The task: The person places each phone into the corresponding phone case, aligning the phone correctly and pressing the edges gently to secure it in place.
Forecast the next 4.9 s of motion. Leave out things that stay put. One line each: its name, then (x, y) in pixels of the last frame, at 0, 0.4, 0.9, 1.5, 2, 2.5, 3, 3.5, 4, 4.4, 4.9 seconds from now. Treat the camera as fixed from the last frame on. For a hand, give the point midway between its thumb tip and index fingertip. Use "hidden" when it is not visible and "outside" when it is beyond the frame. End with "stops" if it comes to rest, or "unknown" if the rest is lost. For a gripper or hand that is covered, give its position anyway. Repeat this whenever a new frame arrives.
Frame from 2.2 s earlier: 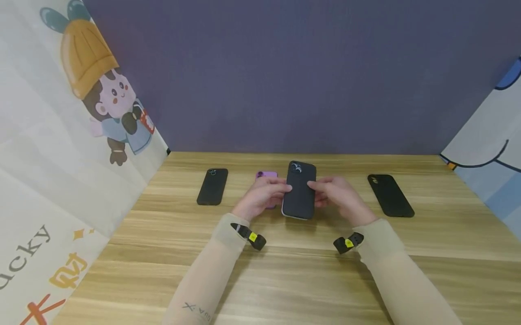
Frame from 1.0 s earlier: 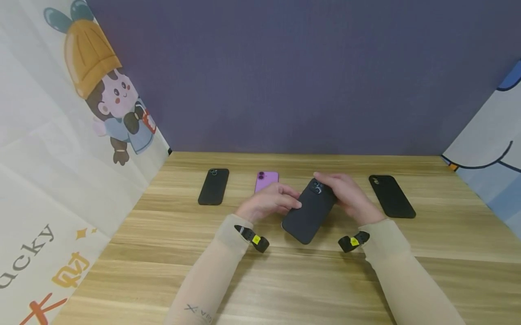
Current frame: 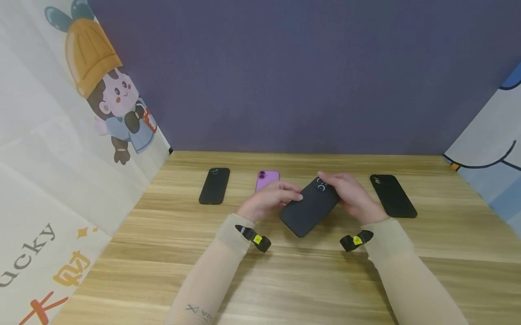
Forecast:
black phone case: (310, 206) (313, 197) (316, 189) (306, 184) (305, 184) (301, 178) (302, 175) (308, 171) (307, 169) (307, 172) (308, 182)
left hand: (307, 199) (300, 195) (295, 190) (286, 175) (285, 174) (281, 172) (281, 170) (288, 177) (288, 179) (288, 182) (295, 181)
right hand: (320, 182) (330, 173) (338, 168) (330, 171) (329, 173) (325, 176) (328, 176) (333, 171) (332, 170) (333, 170) (333, 174)

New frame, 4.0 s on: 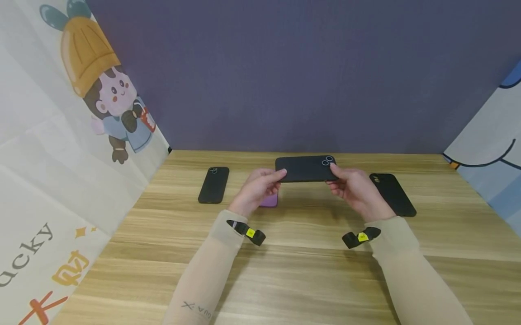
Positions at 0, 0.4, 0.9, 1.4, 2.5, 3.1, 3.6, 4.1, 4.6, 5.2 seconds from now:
black phone case: (306, 169) (306, 171) (306, 181) (302, 187) (291, 193) (270, 187) (255, 185) (243, 185) stops
left hand: (286, 179) (287, 182) (294, 180) (304, 193) (296, 196) (276, 191) (260, 188) (247, 185) (240, 185) (247, 187)
right hand: (331, 169) (332, 170) (332, 174) (325, 180) (323, 186) (337, 183) (353, 184) (375, 183) (390, 185) (391, 189)

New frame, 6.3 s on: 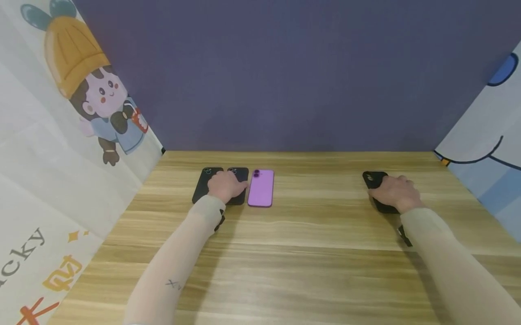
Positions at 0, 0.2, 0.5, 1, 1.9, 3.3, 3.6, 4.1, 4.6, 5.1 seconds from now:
purple phone: (261, 188) (261, 188) (261, 188) (261, 188) (263, 190) (270, 191) (272, 190) (281, 187) (288, 189) (292, 190)
black phone case: (383, 191) (382, 192) (382, 192) (383, 199) (382, 199) (369, 199) (362, 199) (349, 193) (334, 191) (321, 190)
left hand: (241, 183) (238, 181) (247, 183) (259, 189) (264, 189) (263, 191) (266, 191) (275, 191) (282, 193) (286, 192)
right hand: (383, 186) (383, 186) (383, 186) (384, 194) (384, 195) (369, 202) (361, 203) (347, 197) (333, 193) (321, 190)

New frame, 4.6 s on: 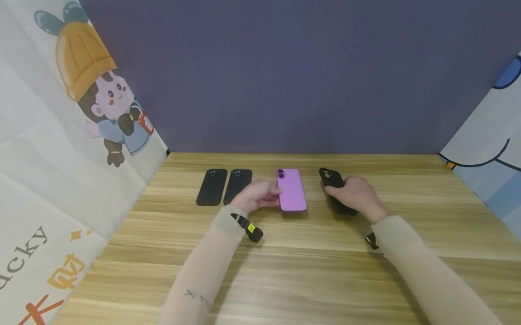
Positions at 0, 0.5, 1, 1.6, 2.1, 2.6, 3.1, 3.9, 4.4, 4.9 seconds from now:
purple phone: (291, 190) (295, 191) (297, 190) (297, 191) (299, 191) (301, 192) (303, 191) (305, 192) (303, 193) hidden
black phone case: (338, 190) (325, 190) (317, 190) (310, 190) (309, 190) (308, 190) (306, 190) (305, 190) (304, 192) (303, 205)
left hand: (286, 193) (290, 193) (292, 194) (294, 194) (297, 195) (299, 196) (297, 195) (298, 192) (299, 195) (297, 205)
right hand: (337, 193) (325, 190) (316, 190) (311, 189) (310, 186) (307, 189) (312, 184) (311, 190) (312, 189) (319, 180)

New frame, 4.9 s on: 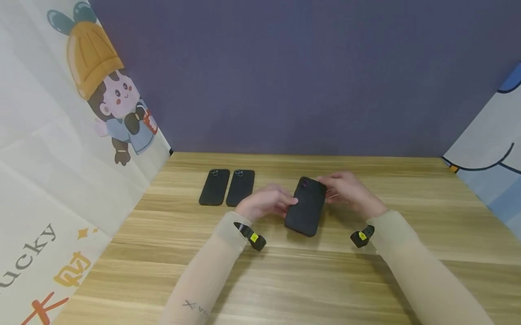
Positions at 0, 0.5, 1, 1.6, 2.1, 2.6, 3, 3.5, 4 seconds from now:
black phone case: (306, 206) (309, 213) (310, 210) (304, 205) (310, 192) (308, 183) (307, 184) (305, 183) (307, 179)
left hand: (300, 205) (304, 213) (305, 207) (301, 200) (296, 194) (287, 186) stops
right hand: (322, 181) (314, 186) (317, 185) (324, 188) (334, 182) (334, 179) (332, 182) (331, 184) (334, 179)

